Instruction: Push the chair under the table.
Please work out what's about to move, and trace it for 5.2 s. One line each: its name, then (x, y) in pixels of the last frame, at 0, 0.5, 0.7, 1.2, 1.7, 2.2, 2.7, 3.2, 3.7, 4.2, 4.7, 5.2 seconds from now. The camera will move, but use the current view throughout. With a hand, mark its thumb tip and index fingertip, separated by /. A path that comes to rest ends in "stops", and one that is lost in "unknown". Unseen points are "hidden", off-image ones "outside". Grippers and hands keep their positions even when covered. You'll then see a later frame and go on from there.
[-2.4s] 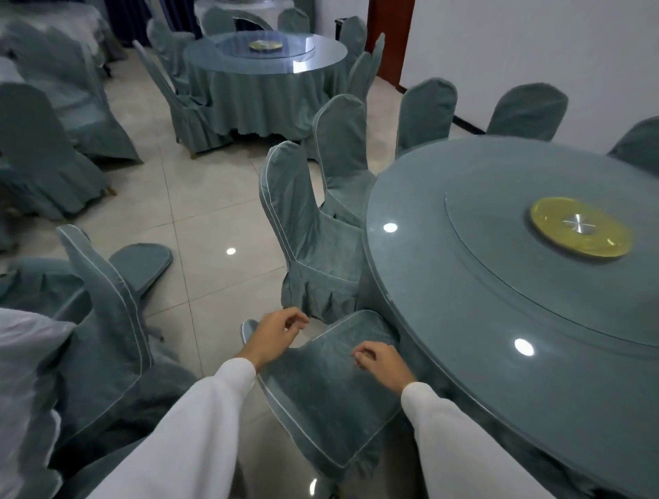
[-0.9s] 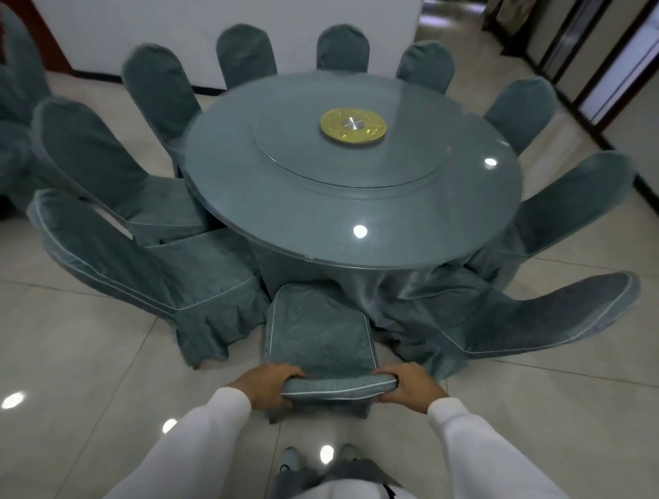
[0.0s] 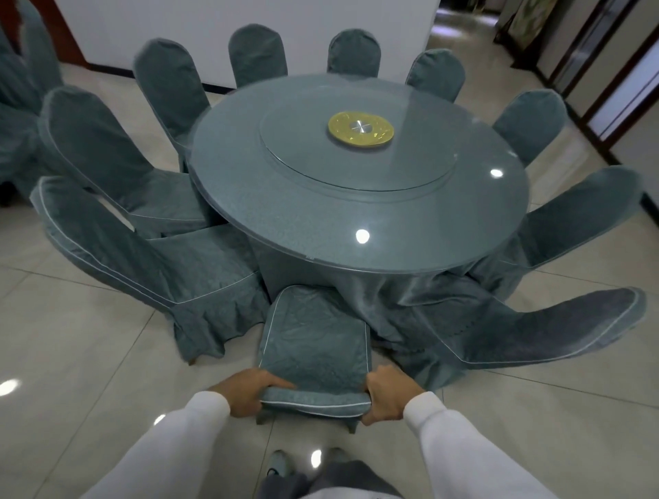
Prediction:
grey-green covered banquet chair: (317, 365) (319, 351) (322, 348) (328, 347) (297, 345) stops
grey-green covered banquet chair: (170, 278) (170, 278) (170, 278) (170, 278) (170, 278) (170, 278) (170, 278) (170, 278) (170, 278) (170, 278) (175, 259) (187, 261)
left hand: (265, 403)/(298, 386) (268, 380)/(300, 365) (273, 368)/(302, 357) (270, 370)/(285, 348) (195, 323)/(208, 314) (67, 298)/(79, 285) outside outside (33, 157)/(39, 153) (57, 167)/(58, 166) (44, 194)/(60, 190) (73, 198)/(83, 199)
right hand: (366, 420)/(375, 403) (366, 398)/(369, 381) (370, 391)/(369, 375) (350, 350)/(352, 352) (283, 316)/(282, 320) (166, 290)/(162, 295) (50, 225)/(40, 229) (41, 170)/(34, 171) (93, 180)/(82, 175) (84, 209)/(78, 206) (25, 210)/(56, 213) (70, 228)/(88, 226)

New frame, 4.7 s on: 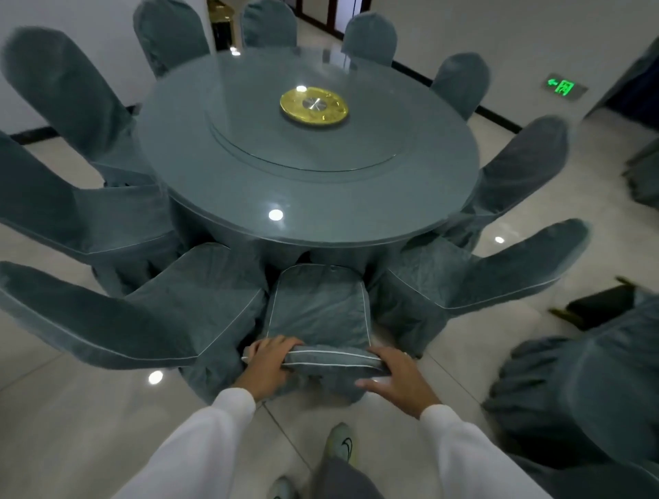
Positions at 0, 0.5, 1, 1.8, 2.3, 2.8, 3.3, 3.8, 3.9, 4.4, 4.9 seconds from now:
grey-green covered banquet chair: (319, 331) (326, 323) (324, 319) (313, 323) stops
grey-green covered banquet chair: (165, 319) (165, 319) (165, 319) (165, 319) (165, 319) (165, 319) (151, 302) (163, 301) (167, 298) (171, 289) (159, 280)
left hand: (296, 370)/(307, 347) (306, 347)/(330, 331) (305, 350)/(315, 334) (37, 346)/(43, 333) outside outside outside/(5, 276) (2, 288)/(20, 284) (13, 283)/(32, 280) (15, 275)/(30, 269) outside
right hand: (358, 380)/(364, 355) (387, 350)/(382, 336) (355, 347)/(357, 329) (124, 336)/(126, 338) (54, 291)/(47, 295) (59, 256)/(55, 261) (43, 312)/(49, 323) (66, 335)/(81, 320) (76, 330)/(89, 315) (51, 303)/(81, 297) (17, 239)/(25, 242)

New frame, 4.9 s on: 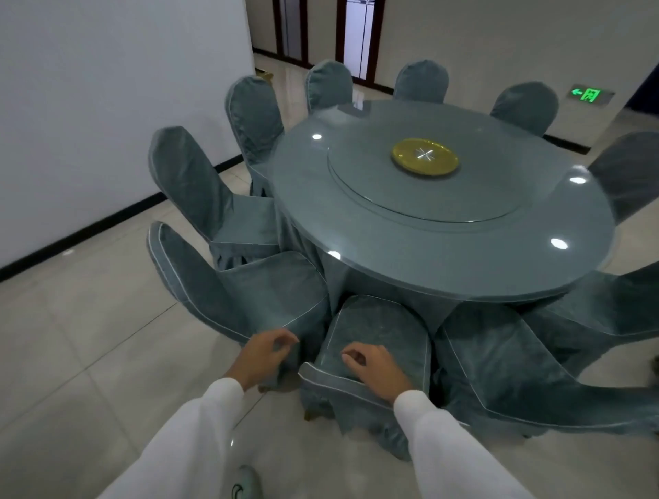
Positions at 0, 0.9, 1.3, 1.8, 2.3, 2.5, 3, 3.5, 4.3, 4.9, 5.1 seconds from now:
grey-green covered banquet chair: (247, 298) (247, 298) (247, 298) (247, 298) (234, 283) (236, 282) (242, 276) (242, 276) hidden hidden hidden
left hand: (288, 348)/(297, 345) (207, 254)/(214, 254) (207, 231)/(215, 233) (188, 232)/(191, 234) (144, 244)/(159, 239) (153, 242)/(167, 239) (160, 240)/(180, 238) (260, 283)/(260, 286) outside outside outside
right hand: (345, 357)/(341, 358) (243, 277)/(239, 279) (244, 258)/(239, 259) (205, 257)/(202, 258) (153, 267)/(179, 269) (167, 271)/(184, 266) (174, 254)/(198, 266) (279, 325)/(277, 323) outside outside outside

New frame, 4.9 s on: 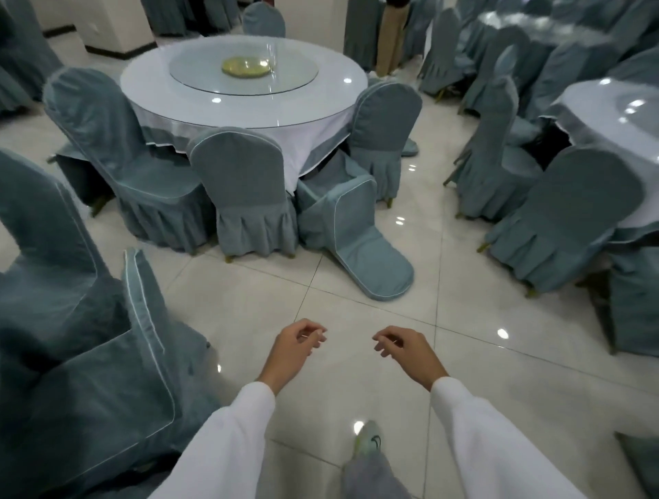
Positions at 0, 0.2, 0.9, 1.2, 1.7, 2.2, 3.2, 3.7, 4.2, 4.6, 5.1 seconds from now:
left hand: (318, 335)/(324, 334) (349, 291)/(356, 291) (389, 205)/(393, 205) (395, 178)/(398, 179) (401, 174)/(404, 174) (407, 204)/(405, 203) (375, 280)/(366, 284) (378, 285)/(372, 289) (378, 281)/(377, 289) (377, 281)/(373, 290) (385, 269)/(380, 279)
right hand: (382, 341)/(376, 345) (403, 296)/(397, 299) (436, 210)/(433, 210) (440, 186)/(436, 185) (441, 172)/(440, 172) (444, 188)/(442, 189) (408, 261)/(408, 258) (407, 263)/(406, 264) (406, 259)/(406, 264) (405, 261)/(404, 266) (415, 244)/(416, 254)

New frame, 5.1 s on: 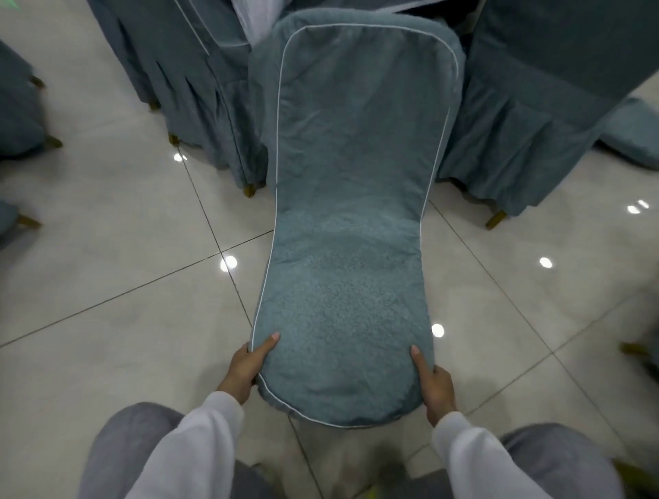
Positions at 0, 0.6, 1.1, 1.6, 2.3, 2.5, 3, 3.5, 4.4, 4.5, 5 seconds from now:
grey-green covered banquet chair: (350, 221) (339, 198) (373, 207) (420, 288) (413, 340) (417, 302) (442, 167) (434, 67) (408, 40) (407, 40) (417, 38)
left hand: (282, 338)/(274, 345) (186, 300)/(188, 333) (259, 349)/(243, 368) (312, 484)/(294, 495) outside outside (78, 77)/(180, 125) unknown
right hand: (411, 346)/(411, 360) (455, 372)/(451, 401) (522, 400)/(513, 430) outside outside outside unknown

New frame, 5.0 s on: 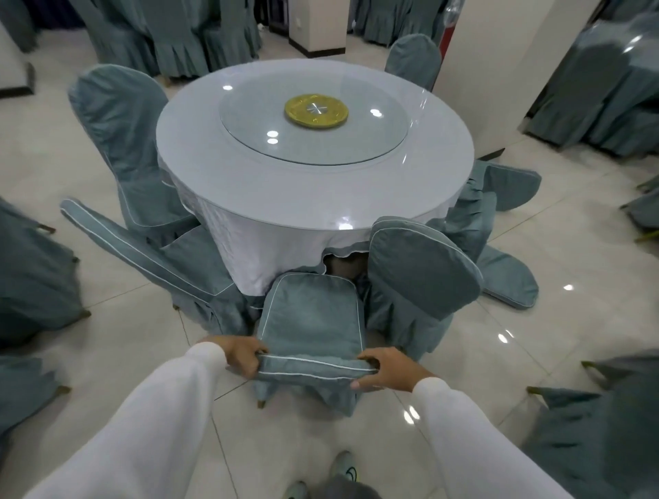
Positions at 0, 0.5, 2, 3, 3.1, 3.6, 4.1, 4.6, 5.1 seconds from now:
grey-green covered banquet chair: (312, 345) (321, 330) stops
grey-green covered banquet chair: (415, 285) (415, 285) (433, 274) (443, 281) (444, 283) (437, 295) (435, 289) stops
left hand: (249, 371)/(267, 363) (342, 310)/(351, 313) (432, 238)/(430, 224) (455, 255)/(456, 247) (465, 261)/(464, 254) (495, 290)/(482, 284) (510, 247)/(510, 248) (531, 219)/(532, 223) (561, 202)/(569, 201)
right hand: (351, 385)/(356, 366) (438, 323)/(433, 325) (492, 264)/(473, 250) (530, 273)/(513, 264) (539, 277)/(519, 265) (561, 286)/(544, 280) (553, 240)/(544, 238) (576, 218)/(570, 219) (609, 205)/(605, 206)

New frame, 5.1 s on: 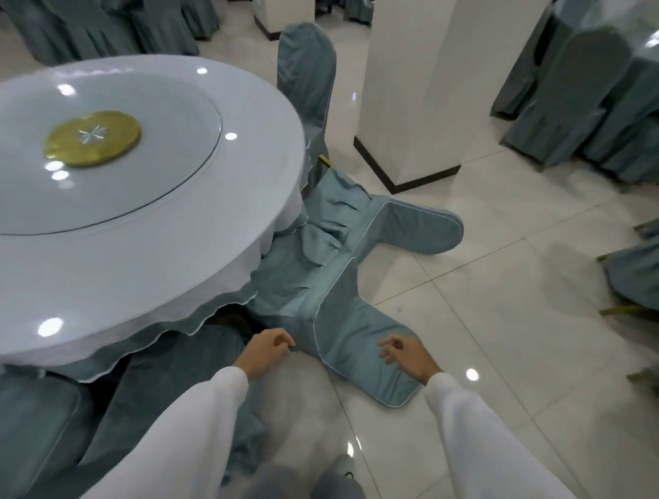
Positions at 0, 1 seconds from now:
left hand: (281, 350)/(293, 351) (351, 254)/(359, 254)
right hand: (389, 352)/(381, 353) (420, 239)/(414, 241)

